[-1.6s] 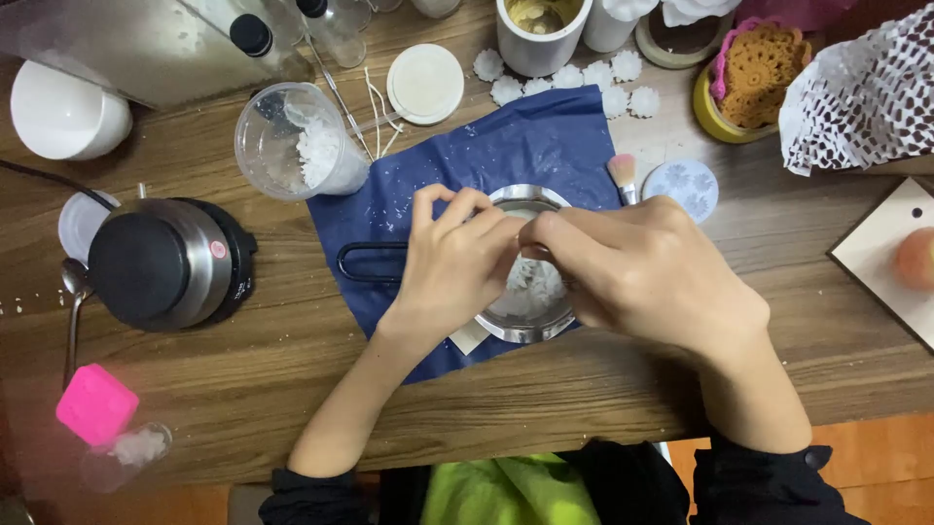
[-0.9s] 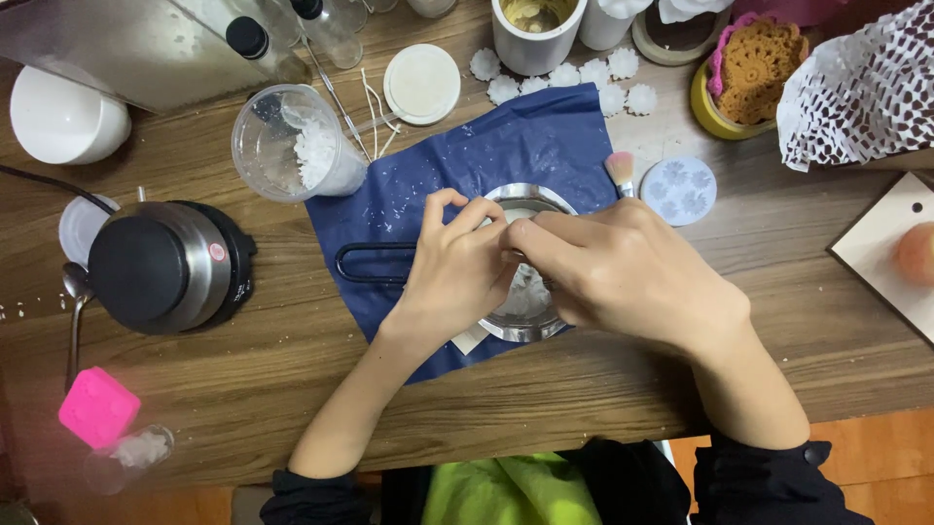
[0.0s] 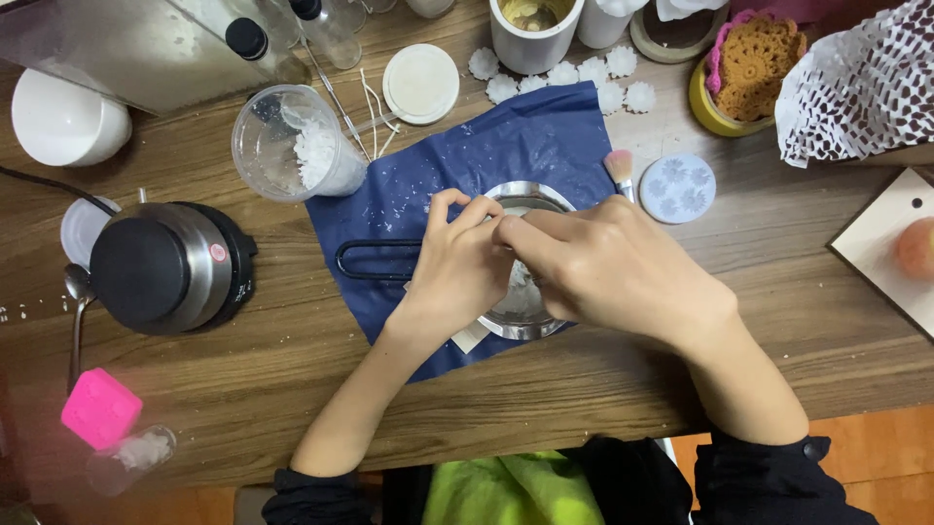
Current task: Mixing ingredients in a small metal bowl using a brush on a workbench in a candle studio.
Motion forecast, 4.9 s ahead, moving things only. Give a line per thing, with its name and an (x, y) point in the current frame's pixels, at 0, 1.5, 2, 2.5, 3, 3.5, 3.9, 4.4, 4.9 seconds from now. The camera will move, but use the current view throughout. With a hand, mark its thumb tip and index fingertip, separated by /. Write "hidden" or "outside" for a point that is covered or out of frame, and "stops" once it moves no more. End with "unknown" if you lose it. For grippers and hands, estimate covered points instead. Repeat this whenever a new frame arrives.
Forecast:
thin metal stirring spatula: hidden (534, 250) (576, 216) (598, 251) (590, 246) (585, 248) (591, 251) (613, 315) (591, 243)
left hand: (485, 246)/(501, 260) (515, 244)/(519, 260) (515, 229)/(529, 227) (479, 232)/(454, 235) (461, 242)/(476, 192) (461, 242)/(474, 199) (468, 243)/(476, 205) (472, 238)/(472, 213) (466, 238)/(474, 203)
right hand: (576, 260)/(536, 249) (595, 245)/(570, 252) (582, 192)/(591, 225) (621, 249)/(617, 266) (619, 261)/(617, 256) (592, 251)/(609, 244) (588, 256)/(612, 255) (568, 303)/(582, 298) (626, 254)/(589, 238)

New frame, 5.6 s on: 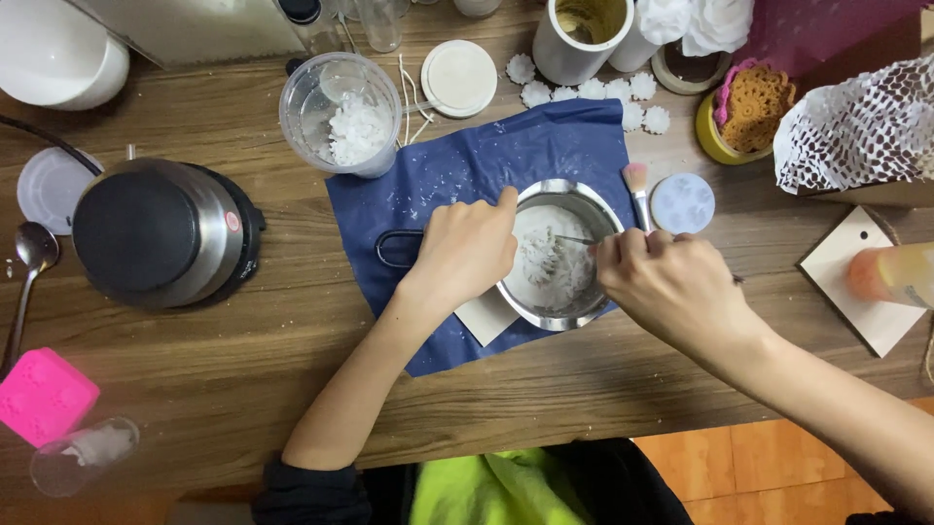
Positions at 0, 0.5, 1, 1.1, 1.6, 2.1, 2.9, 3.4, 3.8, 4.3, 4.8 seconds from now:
small steel melting pot with black handle: (558, 255) (557, 255) (557, 255) (558, 256) (565, 254) (577, 255) (563, 256) (564, 257) (561, 255) (567, 255) (568, 253)
thin metal stirring spatula: (635, 255) (634, 256) (638, 261) (639, 262) (650, 273) (644, 271) (649, 236) (650, 235) (673, 240) (655, 241) (653, 251)
left hand: (497, 233)/(505, 200) (498, 233)/(505, 199) (497, 234)/(504, 197) (497, 235)/(504, 198) (558, 239)/(576, 238) (566, 244)/(579, 259) (553, 238)/(550, 241) (551, 239)/(549, 247) (548, 240)/(543, 249) (558, 237)/(565, 234) (554, 222)/(581, 203)
right hand: (634, 255)/(631, 259) (626, 256)/(629, 257) (633, 259)/(635, 263) (632, 260)/(636, 263) (631, 267)/(636, 268) (627, 266)/(628, 261) (632, 237)/(629, 246) (639, 242)/(635, 244) (656, 246)/(657, 257) (635, 241)/(636, 247) (635, 247)/(636, 254)

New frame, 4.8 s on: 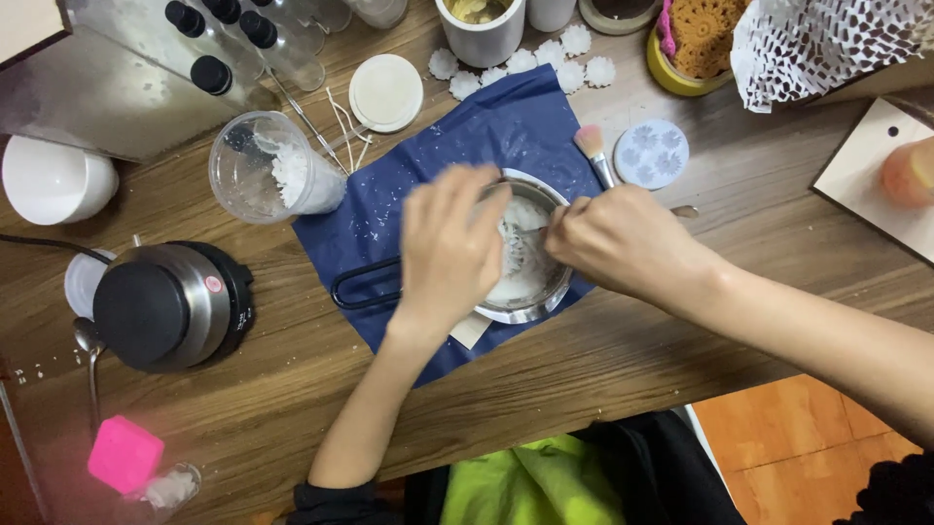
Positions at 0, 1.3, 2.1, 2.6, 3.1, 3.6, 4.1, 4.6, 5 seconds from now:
small steel melting pot with black handle: (505, 246) (506, 250) (497, 266) (489, 275) (492, 278) (463, 290) (470, 290) (482, 284) (478, 285)
thin metal stirring spatula: (601, 222) (533, 290) (576, 252) (568, 261) (536, 281) (543, 254) (540, 246) (529, 224) (545, 237)
left hand: (483, 218)/(505, 192) (450, 225)/(462, 171) (446, 252)/(456, 196) (432, 251)/(453, 200) (447, 292)/(397, 234) (432, 256)/(408, 190) (454, 241)/(443, 183) (483, 237)/(496, 235) (490, 251)/(499, 219)
right hand: (578, 222)/(586, 228) (516, 294)/(533, 294) (590, 241)/(563, 227) (595, 254)/(563, 250) (558, 275)/(535, 275) (560, 247)/(547, 271) (553, 233)/(552, 262) (506, 223)/(519, 241) (504, 221)/(502, 223)

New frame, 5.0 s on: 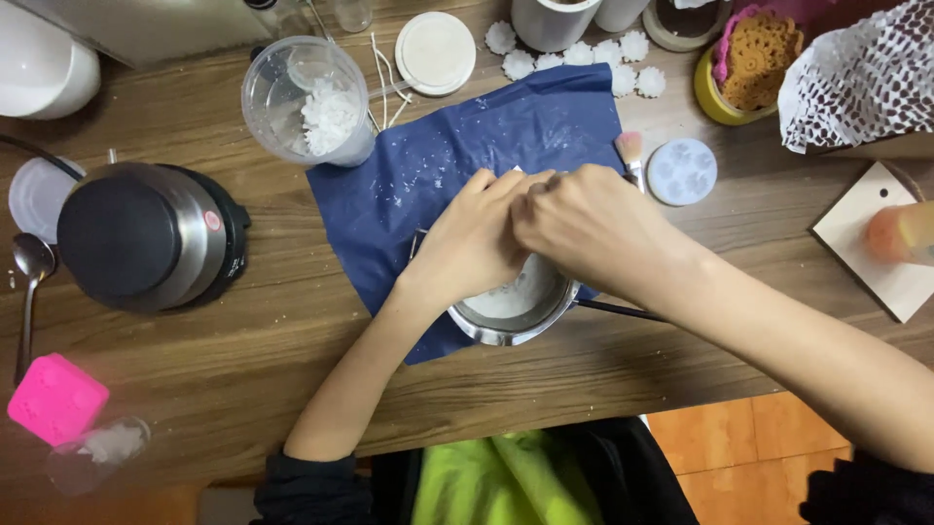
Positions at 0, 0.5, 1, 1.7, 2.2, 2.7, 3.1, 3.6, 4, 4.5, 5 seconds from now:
thin metal stirring spatula: (602, 230) (624, 250) (575, 247) (580, 233) (595, 241) (598, 236) (649, 223) (622, 232) (632, 242) (612, 234) (582, 242)
left hand: (526, 236)/(543, 206) (480, 218)/(480, 196) (506, 229)/(506, 188) (506, 238)/(514, 189) (511, 239)/(508, 186) (512, 234)/(508, 186) (514, 238)/(512, 186) (513, 238)/(508, 192) (512, 239)/(509, 191) (515, 236)/(508, 191) (507, 234)/(509, 193)
right hand: (557, 208)/(551, 209) (610, 255)/(604, 259) (576, 255)/(568, 258) (570, 237)/(566, 244) (568, 237)/(590, 247) (568, 226)/(590, 243) (634, 195)/(640, 236) (602, 218)/(615, 242) (597, 222)/(627, 258) (584, 221)/(600, 238) (525, 236)/(572, 265)

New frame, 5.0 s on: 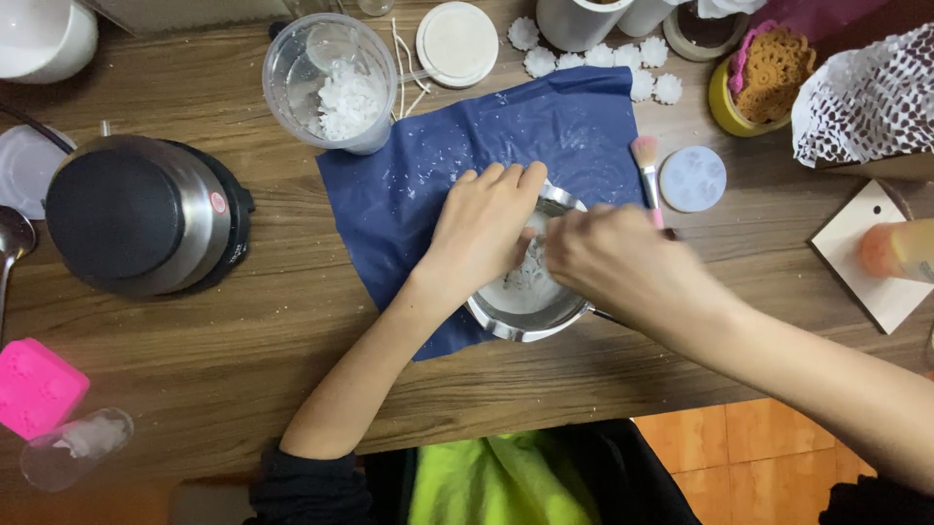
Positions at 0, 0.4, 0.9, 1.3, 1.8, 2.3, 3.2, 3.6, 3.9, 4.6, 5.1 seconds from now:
thin metal stirring spatula: (606, 241) (616, 260) (618, 237) (613, 228) (616, 221) (599, 236) (654, 235) (644, 247) (603, 249) (638, 225) (659, 228)
right hand: (547, 232)/(595, 264) (579, 252)/(599, 278) (599, 230)/(599, 228) (597, 232)/(599, 246) (595, 224)/(592, 239) (578, 239)/(564, 233) (632, 238)/(625, 241) (615, 253)/(615, 259) (579, 253)/(574, 264) (609, 229)/(599, 218) (652, 244)/(653, 236)

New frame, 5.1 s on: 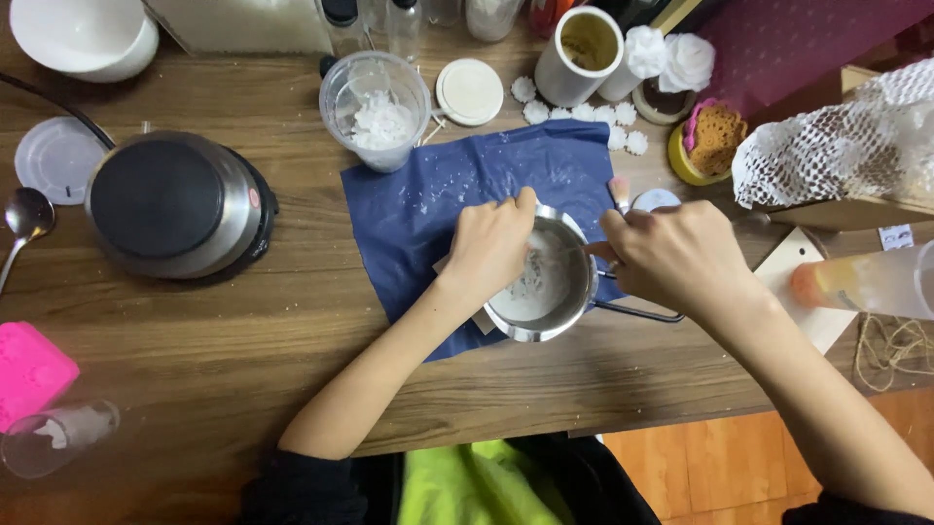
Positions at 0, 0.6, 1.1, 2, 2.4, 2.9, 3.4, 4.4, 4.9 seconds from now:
thin metal stirring spatula: (635, 242) (618, 252) (606, 248) (605, 251) (585, 269) (637, 272) (675, 265) (594, 236) (619, 257)
left hand: (520, 248)/(521, 216) (525, 252)/(520, 216) (513, 229)/(521, 215) (507, 236)/(520, 216) (521, 250)/(519, 210) (527, 251)/(528, 199) (563, 262)/(530, 276) (536, 226)/(520, 216) (533, 228)/(519, 217)
right hand: (629, 256)/(631, 249) (601, 259)/(597, 262) (587, 252)/(580, 257) (580, 250)/(570, 257) (578, 275)/(574, 277) (613, 278)/(603, 273) (619, 262)/(642, 265) (581, 246)/(579, 259) (592, 259)/(593, 267)

